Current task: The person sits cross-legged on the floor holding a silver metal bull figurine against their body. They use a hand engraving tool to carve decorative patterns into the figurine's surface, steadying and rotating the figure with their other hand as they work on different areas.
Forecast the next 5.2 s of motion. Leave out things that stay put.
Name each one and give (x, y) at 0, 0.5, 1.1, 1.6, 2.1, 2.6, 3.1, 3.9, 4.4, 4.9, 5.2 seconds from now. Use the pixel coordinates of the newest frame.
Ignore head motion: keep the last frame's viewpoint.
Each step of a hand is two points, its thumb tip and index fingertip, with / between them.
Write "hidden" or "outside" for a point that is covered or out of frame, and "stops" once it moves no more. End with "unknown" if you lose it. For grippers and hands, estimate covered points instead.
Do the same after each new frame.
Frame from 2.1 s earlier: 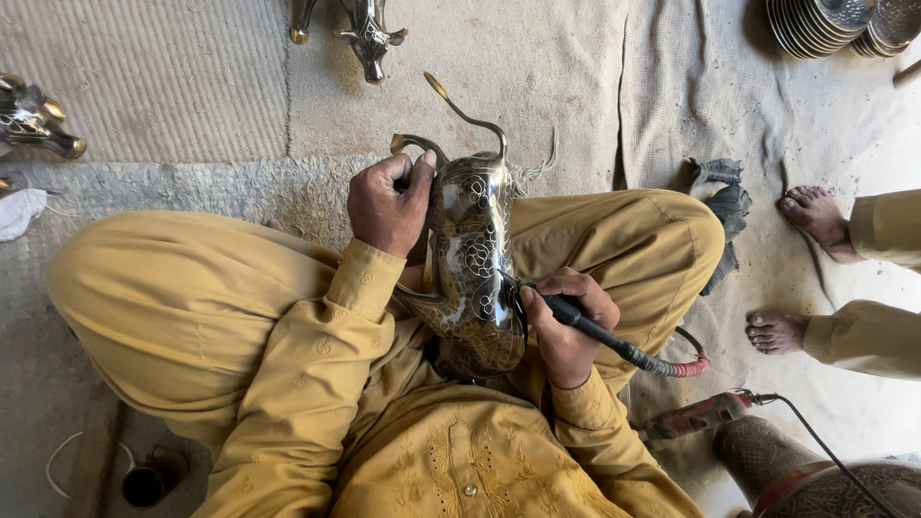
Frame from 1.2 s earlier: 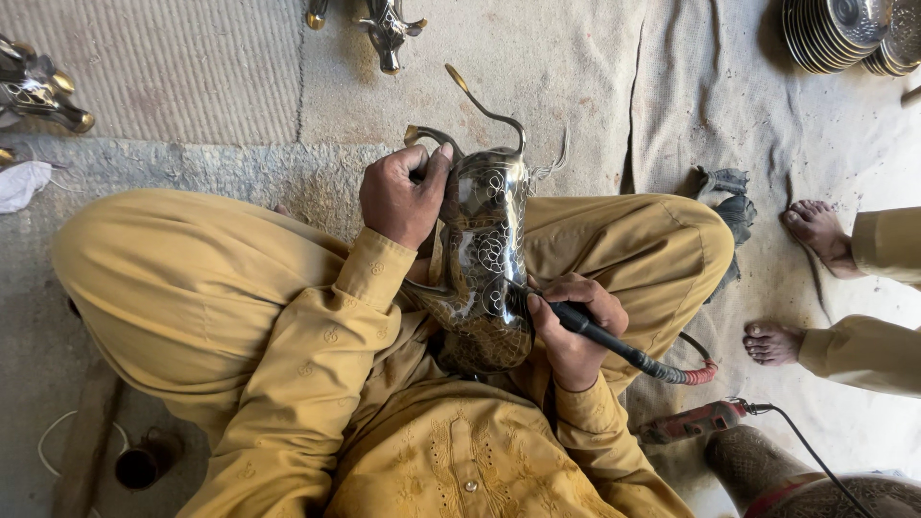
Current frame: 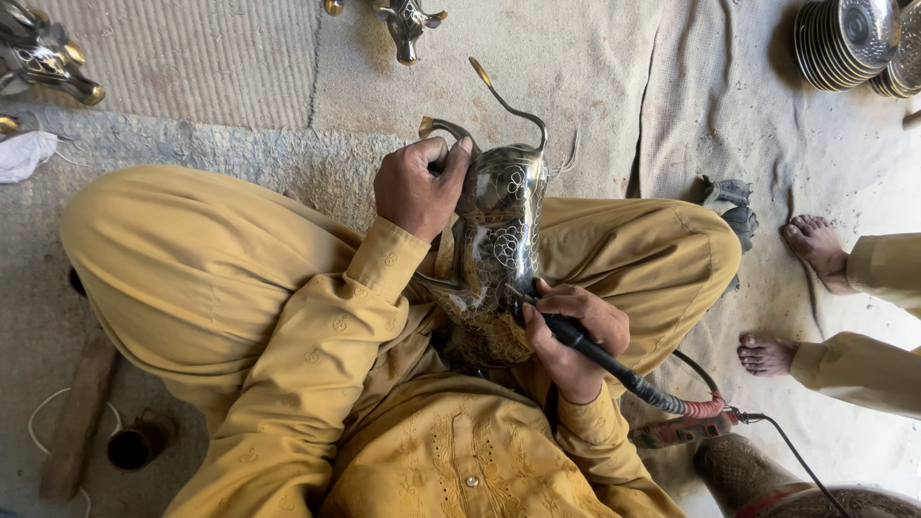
black engraving tool with flexible shaft: (573, 337) (573, 336) (569, 345) (568, 347) (575, 348) (573, 354) (579, 356) (583, 347) (584, 344) (578, 336) (588, 342)
right hand: (530, 303)/(544, 308) (533, 304)/(547, 306) (525, 312)/(540, 313) (525, 321)/(539, 323) (533, 323)/(547, 327) (533, 330)/(546, 330) (538, 328)/(549, 332) (541, 316)/(557, 324) (543, 313)/(559, 320) (535, 309)/(551, 312) (549, 313)/(568, 316)

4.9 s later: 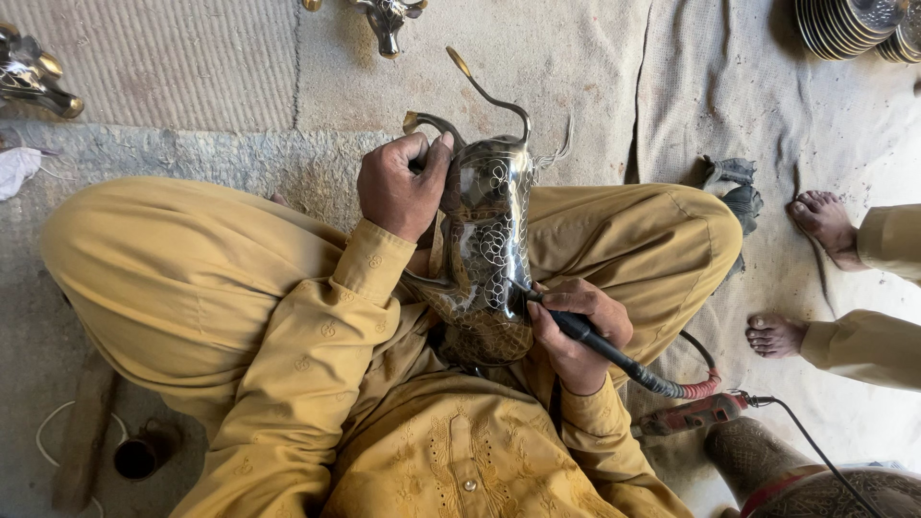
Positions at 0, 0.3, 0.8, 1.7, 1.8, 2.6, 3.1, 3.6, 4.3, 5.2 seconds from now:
silver engraved bull figurine: (486, 245) (496, 237) (505, 233) (503, 233) (503, 233) (500, 233) (495, 231) (493, 232) (489, 232) (484, 234)
left hand: (448, 138)/(429, 178) (458, 137)/(440, 172) (472, 138)/(455, 165) (471, 139)/(457, 166) (471, 139)/(457, 166) (468, 139)/(453, 167) (455, 137)/(444, 165) (453, 137)/(437, 167) (445, 135)/(429, 167) (436, 136)/(422, 163)

